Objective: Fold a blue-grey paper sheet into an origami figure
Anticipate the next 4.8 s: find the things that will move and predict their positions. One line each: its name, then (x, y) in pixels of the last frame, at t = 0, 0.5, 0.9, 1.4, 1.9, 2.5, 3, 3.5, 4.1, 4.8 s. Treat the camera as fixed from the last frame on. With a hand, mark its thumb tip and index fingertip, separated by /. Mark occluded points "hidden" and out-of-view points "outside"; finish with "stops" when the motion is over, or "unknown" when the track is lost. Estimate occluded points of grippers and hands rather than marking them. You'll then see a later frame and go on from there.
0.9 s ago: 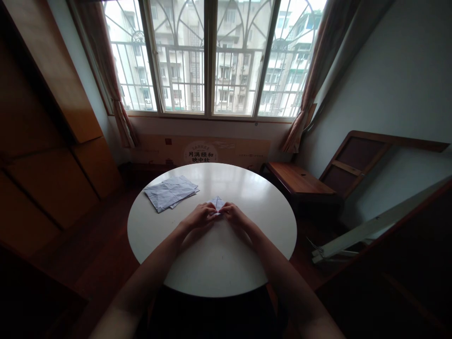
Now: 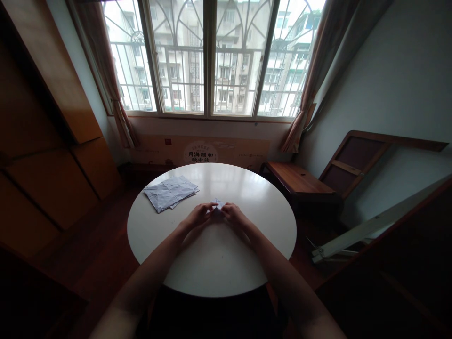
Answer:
right hand: (222, 212)/(219, 214) (220, 211)/(219, 213) (219, 211)/(219, 209) (220, 210)/(218, 212) (218, 212)/(219, 206) (216, 214)/(215, 209) (220, 211)/(220, 212) (224, 208)/(224, 212) (222, 209)/(220, 207) (224, 209)/(225, 203)

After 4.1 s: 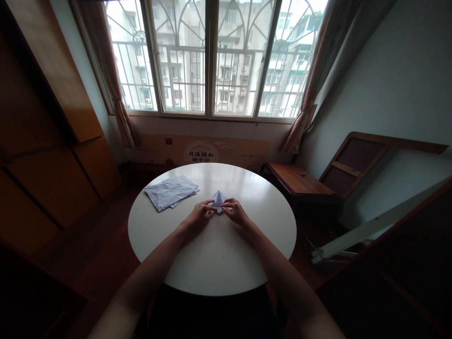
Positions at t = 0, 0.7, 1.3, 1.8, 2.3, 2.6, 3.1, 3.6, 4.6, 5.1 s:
folded blue-grey origami paper: (218, 203) (220, 203) (216, 204) (221, 218) (218, 212) (216, 210) (215, 209) (217, 210) (215, 211) (217, 215)
left hand: (213, 212)/(218, 211) (216, 213)/(218, 209) (212, 210)/(211, 209) (212, 216)/(220, 217) (215, 214)/(216, 207) (212, 212)/(217, 208) (216, 224)/(217, 209) (213, 215)/(217, 209) (211, 208)/(212, 208) (216, 210)/(218, 202)

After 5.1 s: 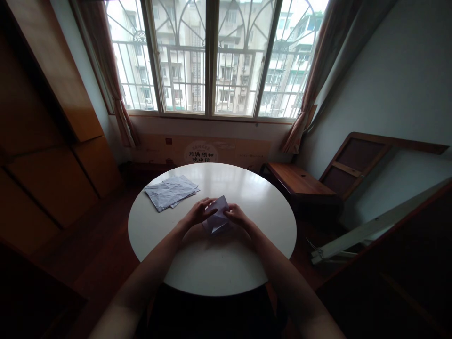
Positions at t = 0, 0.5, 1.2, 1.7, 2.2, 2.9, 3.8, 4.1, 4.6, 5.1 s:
folded blue-grey origami paper: (218, 215) (224, 205) (221, 202) (214, 202) (216, 204) (218, 206) (217, 203) (219, 210) (218, 211) (215, 208)
left hand: (216, 209)/(218, 202) (223, 217)/(228, 212) (220, 213)/(224, 209) (216, 212)/(215, 214) (218, 212)/(215, 216) (218, 213)/(219, 215) (216, 215)/(221, 214) (220, 217)/(222, 218) (217, 216)/(219, 208) (214, 213)/(214, 206)
right hand: (223, 211)/(224, 214) (229, 206)/(229, 209) (225, 205)/(225, 207) (223, 206)/(224, 205) (221, 214)/(223, 214) (221, 214)/(223, 215) (224, 204)/(222, 203) (222, 208)/(222, 212) (219, 215)/(219, 216) (220, 219)/(218, 215)

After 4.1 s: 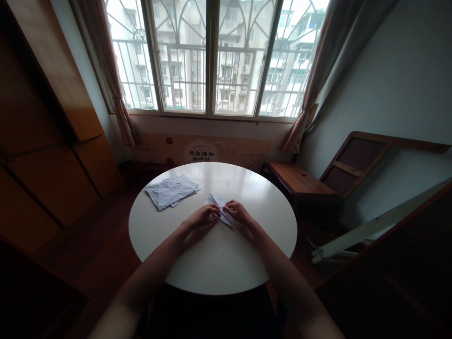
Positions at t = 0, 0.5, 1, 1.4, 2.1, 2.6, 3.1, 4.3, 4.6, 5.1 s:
left hand: (220, 217)/(223, 218) (217, 216)/(219, 207) (214, 213)/(214, 205) (218, 218)/(215, 204) unknown
right hand: (222, 207)/(222, 211) (220, 214)/(219, 215) (220, 219)/(219, 214) (220, 217)/(219, 214) stops

